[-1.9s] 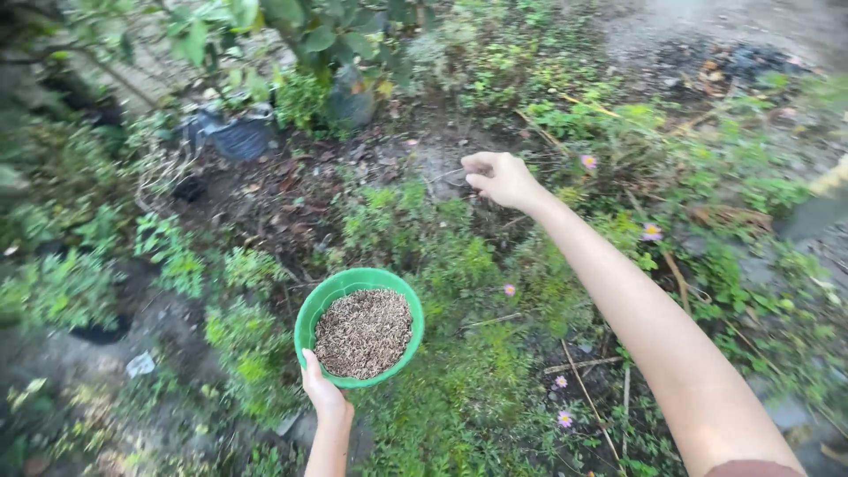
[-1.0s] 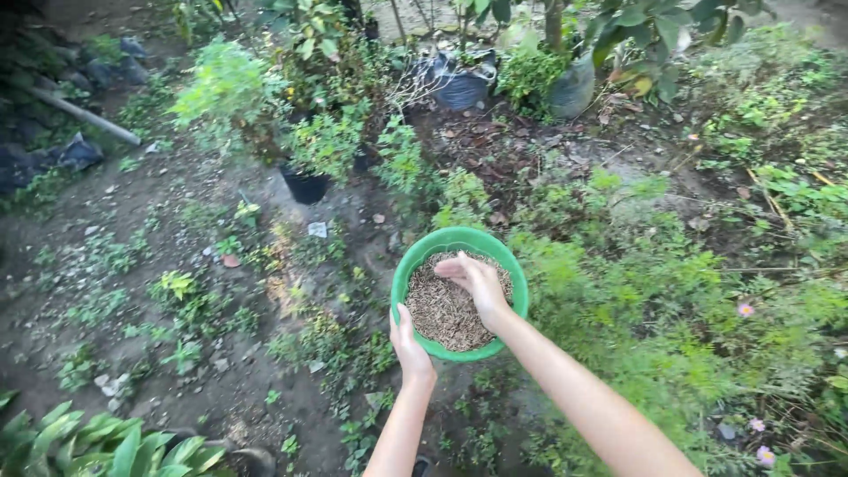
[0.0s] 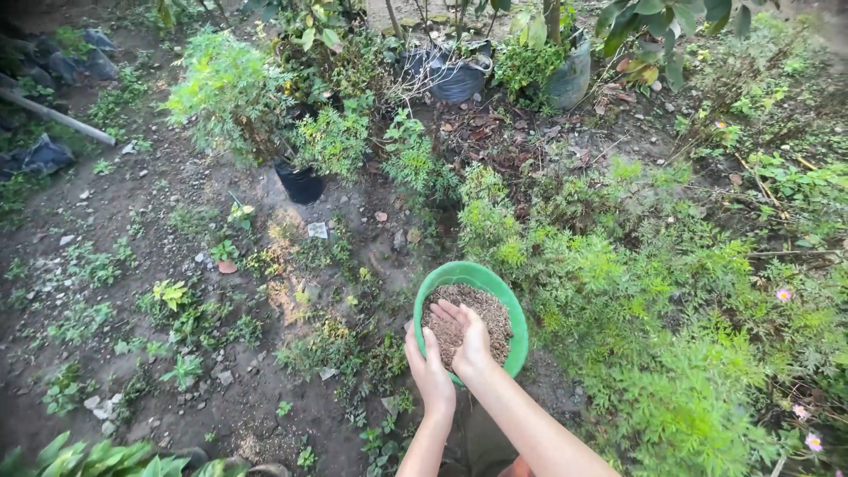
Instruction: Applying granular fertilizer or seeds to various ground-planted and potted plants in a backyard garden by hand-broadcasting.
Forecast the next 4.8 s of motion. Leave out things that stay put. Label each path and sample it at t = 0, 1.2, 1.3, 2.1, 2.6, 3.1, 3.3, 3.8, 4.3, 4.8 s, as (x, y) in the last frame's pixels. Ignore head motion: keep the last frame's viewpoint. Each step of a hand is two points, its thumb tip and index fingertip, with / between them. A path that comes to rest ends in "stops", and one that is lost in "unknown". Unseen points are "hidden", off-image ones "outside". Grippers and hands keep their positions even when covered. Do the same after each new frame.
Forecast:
green plastic bowl of granules: (470, 319) (440, 174) (427, 172) (365, 136) (362, 134) (393, 140) (412, 142) (442, 144) (403, 160) (444, 150)
left hand: (426, 333)/(418, 320) (399, 174)/(399, 182) (386, 172)/(386, 179) (327, 128)/(330, 139) (324, 127)/(329, 135) (356, 131)/(363, 138) (373, 133)/(381, 140) (402, 136)/(411, 142) (362, 158)/(366, 161) (400, 144)/(404, 148)
right hand: (462, 307)/(439, 303) (484, 128)/(487, 137) (496, 123)/(496, 128) (467, 54)/(464, 58) (470, 46)/(467, 45) (565, 67)/(563, 69) (597, 85)/(598, 89) (636, 119)/(635, 124) (526, 117)/(523, 117) (533, 109)/(534, 109)

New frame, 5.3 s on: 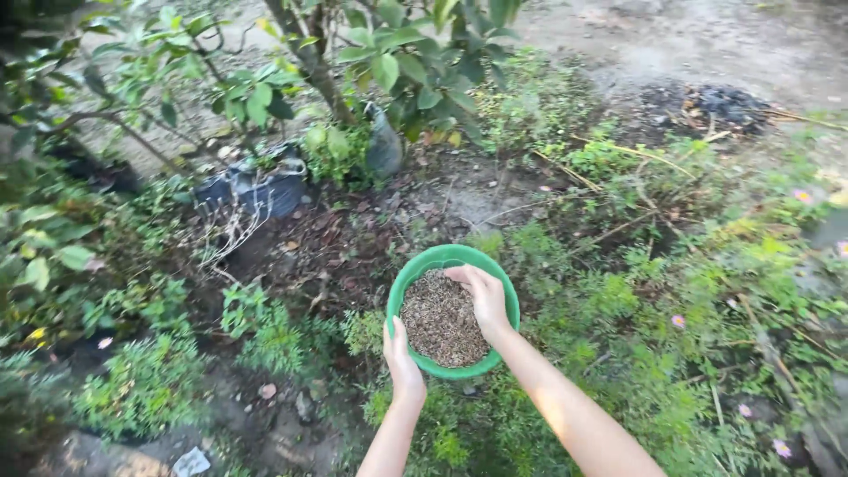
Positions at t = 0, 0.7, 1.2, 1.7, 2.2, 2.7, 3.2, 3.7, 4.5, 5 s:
green plastic bowl of granules: (452, 311) (494, 324) (472, 334) (377, 345) (330, 350) (283, 371) (251, 398) (298, 365) (451, 325) (402, 336)
left hand: (393, 320)/(396, 308) (450, 320)/(444, 307) (426, 335)/(421, 325) (326, 357)/(331, 350) (277, 371)/(278, 362) (224, 406)/(231, 394) (187, 443)/(194, 431) (241, 395)/(249, 382) (399, 324)/(402, 317) (346, 349)/(351, 336)
right hand: (467, 269)/(449, 273) (504, 308)/(479, 304) (470, 322)/(456, 314) (469, 226)/(462, 235) (467, 251)/(463, 251) (404, 264)/(398, 265) (349, 257)/(339, 252) (424, 242)/(422, 235) (585, 290)/(584, 288) (450, 317)/(445, 309)

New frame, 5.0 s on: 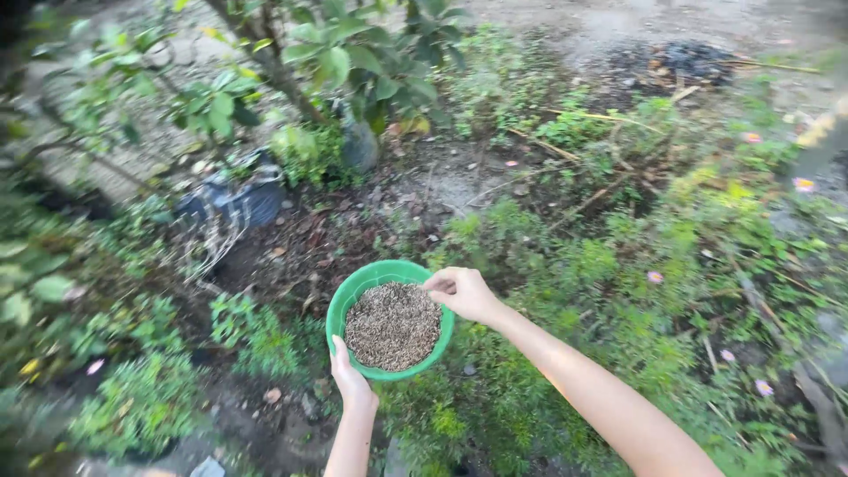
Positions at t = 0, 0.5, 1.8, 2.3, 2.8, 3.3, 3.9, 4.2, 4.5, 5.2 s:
green plastic bowl of granules: (390, 319) (260, 408) outside outside outside outside outside outside outside outside
left hand: (335, 337)/(340, 325) outside/(218, 445) outside outside outside outside outside outside outside outside
right hand: (433, 294)/(427, 287) (292, 352)/(290, 335) outside outside outside outside outside outside outside outside

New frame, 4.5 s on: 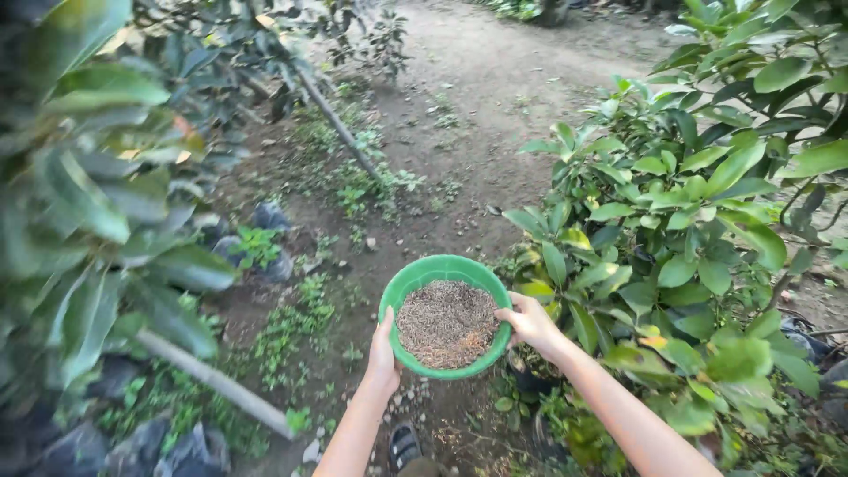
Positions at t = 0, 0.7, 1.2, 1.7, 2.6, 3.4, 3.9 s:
green plastic bowl of granules: (445, 317) (441, 195) (471, 111) (496, 89) (547, 77) (579, 63) (551, 90)
left hand: (389, 308)/(405, 305) (402, 177)/(416, 183) (437, 96)/(446, 103) (471, 75)/(481, 85) (530, 62)/(535, 73) (576, 50)/(580, 59) (562, 75)/(562, 90)
right hand: (497, 312)/(490, 301) (476, 200)/(475, 197) (502, 113)/(502, 111) (521, 92)/(522, 91) (567, 54)/(565, 55) (591, 80)/(594, 80) (558, 102)/(558, 96)

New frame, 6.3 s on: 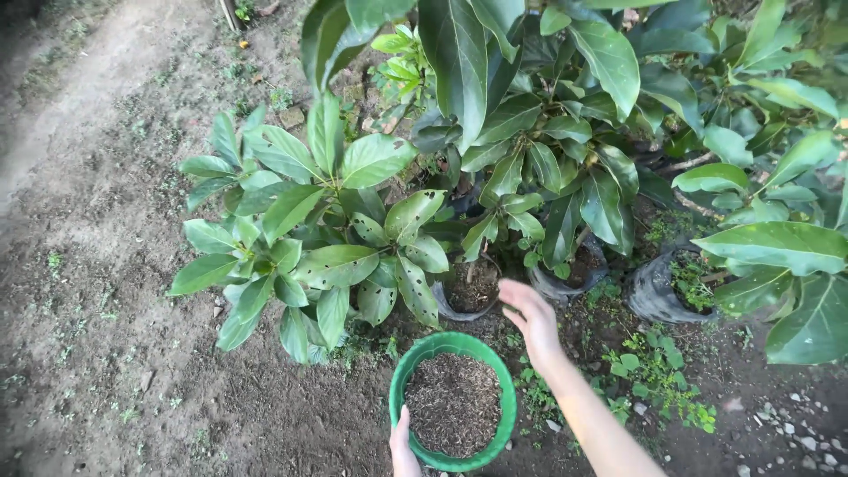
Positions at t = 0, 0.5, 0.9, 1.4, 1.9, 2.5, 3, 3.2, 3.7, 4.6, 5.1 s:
green plastic bowl of granules: (452, 400) (514, 431) (527, 439) (506, 436) (526, 424) (534, 381) (527, 388) (518, 401) (460, 442) (353, 450) (329, 453)
left hand: (406, 427)/(406, 418) (465, 428)/(460, 409) (473, 434)/(469, 410) (481, 444)/(451, 416) (477, 412)/(474, 405) (490, 371)/(484, 369) (482, 380)/(473, 377) (470, 397)/(472, 387) (417, 441)/(407, 426) (324, 459)/(307, 448) (282, 476)/(290, 468)
right hand: (517, 292)/(501, 283) (549, 383)/(519, 371) (547, 397)/(513, 390) (514, 420)/(499, 400) (552, 399)/(549, 389) (644, 273)/(621, 264) (615, 330)/(598, 321) (580, 365)/(548, 362) (474, 413)/(446, 402) (371, 420)/(351, 414) (345, 393)/(331, 390)

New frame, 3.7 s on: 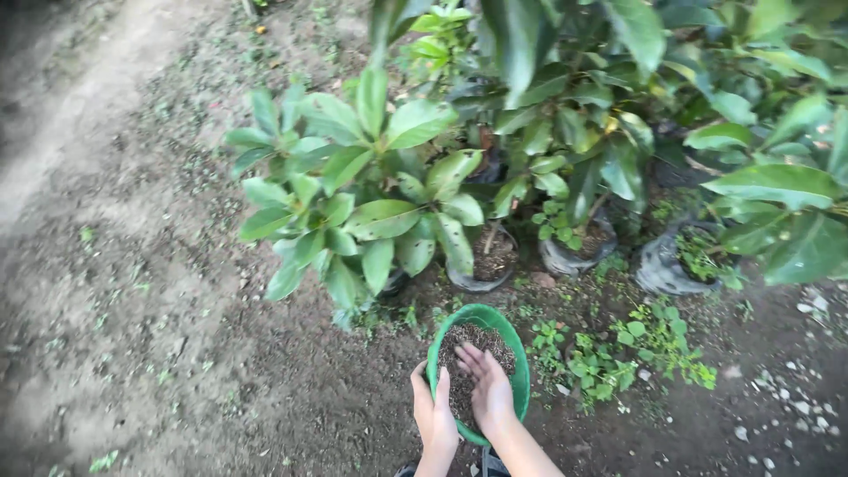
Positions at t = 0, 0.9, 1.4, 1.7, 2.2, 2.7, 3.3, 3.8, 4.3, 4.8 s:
green plastic bowl of granules: (478, 372) (384, 375) (357, 389) (338, 381) (333, 380) (332, 377) outside outside outside outside
left hand: (440, 370)/(429, 361) (360, 380)/(342, 376) (317, 406)/(321, 404) (298, 403)/(305, 399) (292, 402)/(301, 395) (277, 417)/(291, 401) outside outside outside outside
right hand: (490, 350)/(464, 343) (397, 357)/(378, 353) (370, 339)/(358, 335) (381, 262)/(370, 260) (388, 253)/(389, 256) (327, 366)/(315, 363) outside outside outside outside

